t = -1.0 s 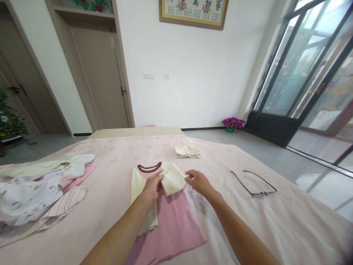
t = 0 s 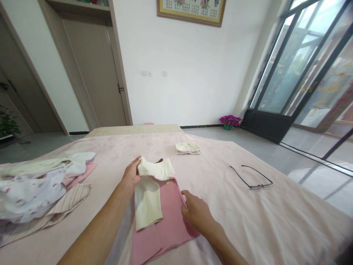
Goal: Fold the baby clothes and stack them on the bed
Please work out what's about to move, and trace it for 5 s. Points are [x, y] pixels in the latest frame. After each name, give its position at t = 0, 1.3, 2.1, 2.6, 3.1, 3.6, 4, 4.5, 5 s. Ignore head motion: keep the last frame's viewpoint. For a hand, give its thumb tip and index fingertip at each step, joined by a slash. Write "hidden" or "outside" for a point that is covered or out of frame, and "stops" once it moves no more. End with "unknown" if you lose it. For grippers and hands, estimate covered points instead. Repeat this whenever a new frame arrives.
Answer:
pink baby shirt with cream sleeves: [163, 206] [158, 206] [157, 200] [158, 198] [158, 198] [158, 200] [158, 201] [158, 203] [156, 204]
left hand: [142, 160]/[141, 156] [148, 159]/[147, 154] [175, 196]/[180, 189] [174, 205]/[178, 204] [176, 202]/[175, 189] [167, 214]/[173, 202] [167, 213]/[167, 215] [149, 211]/[152, 194] [128, 235]/[137, 228]
right hand: [186, 206]/[182, 194] [178, 214]/[174, 214] [167, 164]/[166, 167] [167, 166]/[164, 163] [167, 166]/[165, 160] [165, 170]/[166, 161] [163, 175]/[163, 165] [163, 192]/[160, 179] [182, 216]/[176, 216]

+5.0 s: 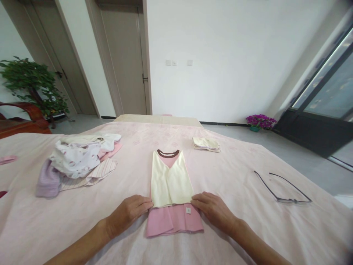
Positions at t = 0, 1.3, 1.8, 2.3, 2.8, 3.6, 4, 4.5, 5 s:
pink baby shirt with cream sleeves: [172, 190] [173, 184] [171, 175] [171, 174] [171, 174] [168, 163] [167, 163] [168, 156] [172, 165]
left hand: [147, 209]/[155, 206] [152, 194]/[152, 197] [149, 183]/[148, 183] [152, 196]/[158, 179] [151, 190]/[158, 182] [152, 158]/[151, 162] [152, 156]/[150, 159] [153, 150]/[153, 148] [153, 170]/[160, 171]
right hand: [196, 208]/[190, 206] [196, 193]/[192, 196] [193, 177]/[191, 174] [192, 191]/[187, 178] [192, 189]/[185, 179] [184, 152]/[183, 156] [181, 152]/[183, 153] [184, 149]/[182, 143] [197, 172]/[188, 170]

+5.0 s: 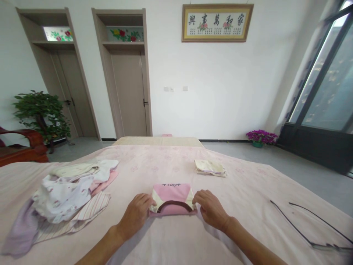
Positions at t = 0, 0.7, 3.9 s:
pink baby shirt with cream sleeves: [173, 199] [173, 200] [211, 164]
right hand: [202, 208]/[192, 206] [179, 225]/[177, 221] [196, 161]/[196, 159]

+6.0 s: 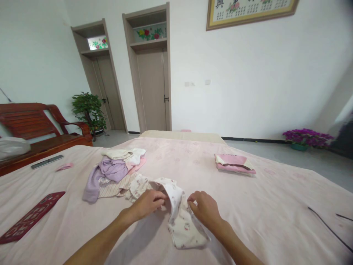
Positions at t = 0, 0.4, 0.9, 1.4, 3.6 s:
white printed baby pants: [171, 202] [165, 199] [171, 182] [161, 158] hidden
left hand: [164, 203]/[170, 204] [136, 186]/[138, 178] [133, 157]/[130, 162] unknown
right hand: [192, 201]/[190, 204] [181, 207]/[177, 205] [205, 175]/[202, 170] [190, 176]/[187, 170] unknown

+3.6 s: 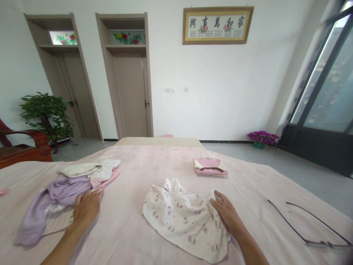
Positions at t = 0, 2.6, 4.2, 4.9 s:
white printed baby pants: hidden [199, 208] [192, 212] [189, 212]
left hand: [99, 199]/[105, 193] [158, 192]/[156, 190] [134, 186]/[134, 182] [121, 211]/[117, 214]

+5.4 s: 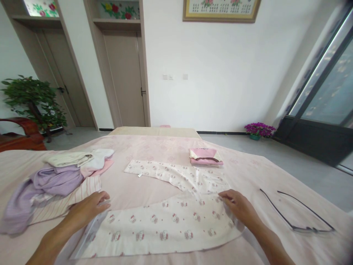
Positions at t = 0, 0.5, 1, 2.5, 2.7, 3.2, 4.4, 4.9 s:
white printed baby pants: [185, 206] [187, 203] [185, 199] [182, 203] [174, 183] [177, 177] [179, 179] [174, 161]
left hand: [109, 205]/[108, 201] [130, 167]/[125, 168] [138, 164]/[137, 159] [97, 225]/[96, 226] [115, 175]/[114, 175] [132, 159]/[131, 161] [113, 159]/[112, 158] [112, 153]/[110, 152]
right hand: [226, 200]/[220, 196] [222, 175]/[226, 177] [222, 172]/[224, 171] [244, 207]/[239, 205] [231, 176]/[229, 176] [218, 167]/[220, 171] [235, 174]/[241, 174] [231, 163]/[233, 163]

